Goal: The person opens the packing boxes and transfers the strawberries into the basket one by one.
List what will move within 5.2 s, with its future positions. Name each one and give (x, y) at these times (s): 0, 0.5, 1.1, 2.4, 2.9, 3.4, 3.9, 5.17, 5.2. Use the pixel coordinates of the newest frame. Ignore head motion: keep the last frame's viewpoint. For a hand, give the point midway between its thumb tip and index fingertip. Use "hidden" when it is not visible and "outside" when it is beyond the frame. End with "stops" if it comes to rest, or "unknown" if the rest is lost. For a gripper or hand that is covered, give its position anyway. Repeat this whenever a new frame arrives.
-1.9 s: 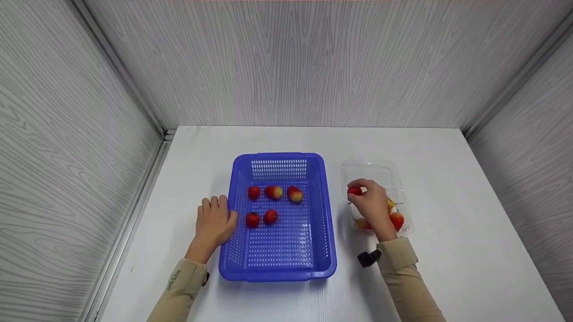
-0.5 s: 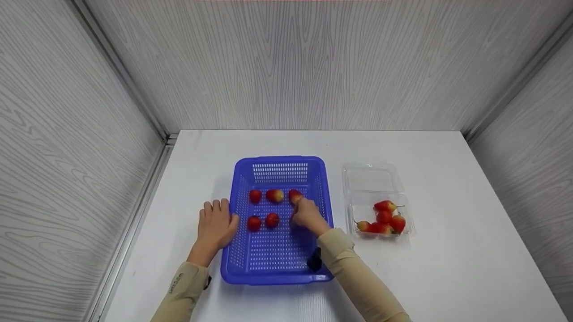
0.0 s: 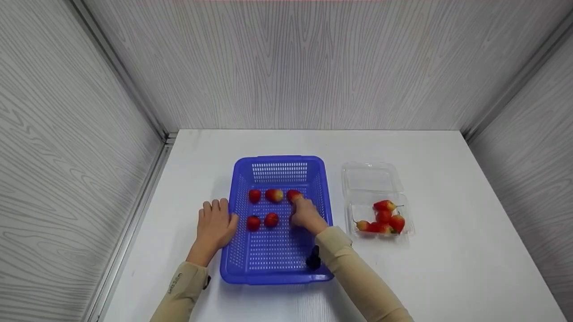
red and yellow strawberry: (384, 207) (384, 207) (384, 207) (384, 207) (380, 208) (384, 199) (368, 187) (274, 220) (272, 220)
right hand: (289, 214) (289, 211) (292, 197) (385, 199) (380, 203) (380, 194) (362, 184) (270, 214) (269, 215)

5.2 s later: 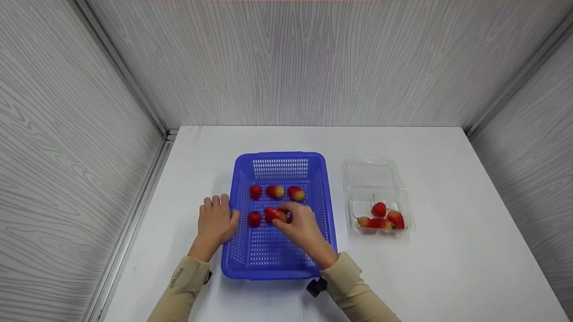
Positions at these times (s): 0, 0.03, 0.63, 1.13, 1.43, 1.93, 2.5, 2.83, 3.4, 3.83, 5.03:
red and yellow strawberry: (275, 216) (273, 216) (261, 237) (256, 243) stops
right hand: (271, 210) (270, 211) (260, 234) (254, 238) (251, 238) (252, 237) (251, 237) (256, 232) (290, 198) (338, 174) (374, 201)

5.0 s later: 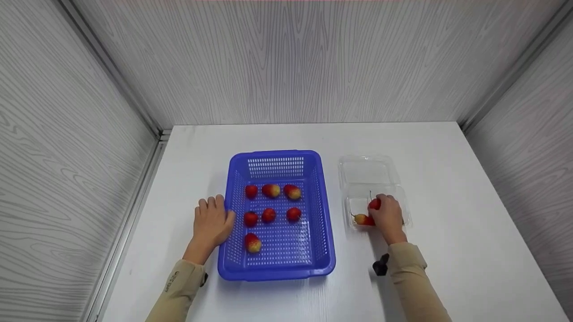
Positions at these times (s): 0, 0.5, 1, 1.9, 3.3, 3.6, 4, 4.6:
small red strawberry: (375, 204) (378, 197) (353, 188) (294, 203) (273, 242) (272, 243) (273, 244) (274, 249)
right hand: (370, 198) (371, 189) (346, 181) (288, 196) (272, 238) (271, 238) (271, 237) (273, 234)

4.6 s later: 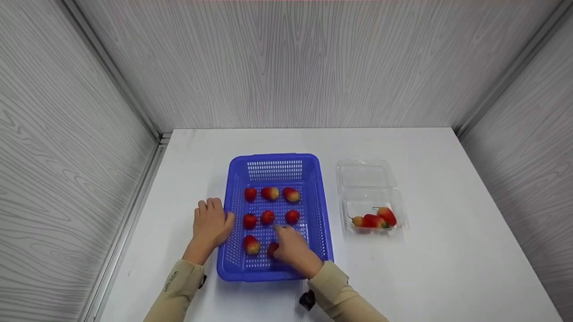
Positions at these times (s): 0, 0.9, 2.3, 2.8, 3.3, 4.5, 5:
red and yellow strawberry: (387, 216) (387, 216) (380, 213) (382, 210) (381, 201) (302, 226) (292, 238)
right hand: (272, 236) (339, 190) (375, 212) (376, 208) (378, 197) (296, 222) (292, 237)

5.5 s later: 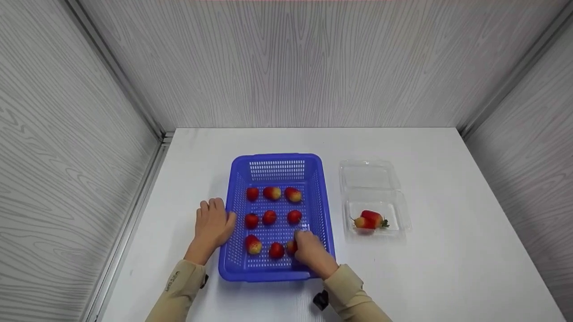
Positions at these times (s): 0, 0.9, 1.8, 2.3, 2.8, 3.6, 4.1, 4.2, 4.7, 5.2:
large strawberry with green leaves: (372, 218) (372, 218) (372, 218) (372, 218) (371, 216) (376, 202) (348, 193) (342, 193) (310, 206) (294, 219)
right hand: (292, 243) (290, 251) (353, 195) (374, 212) (373, 213) (374, 198) (346, 190) (341, 191) (308, 203) (293, 216)

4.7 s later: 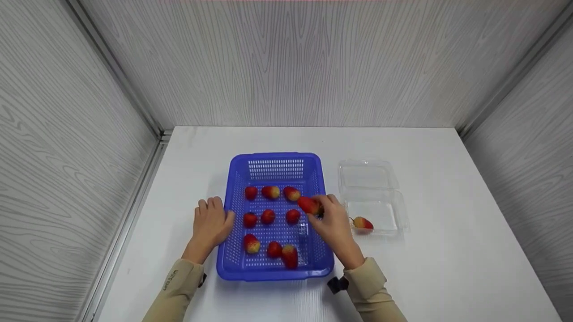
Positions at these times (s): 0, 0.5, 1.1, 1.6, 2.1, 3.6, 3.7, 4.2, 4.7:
large strawberry with green leaves: (309, 206) (292, 218) (293, 232) stops
right hand: (307, 202) (291, 215) (295, 228) (292, 229) (307, 204) (361, 216) (359, 217) (353, 220) (358, 212)

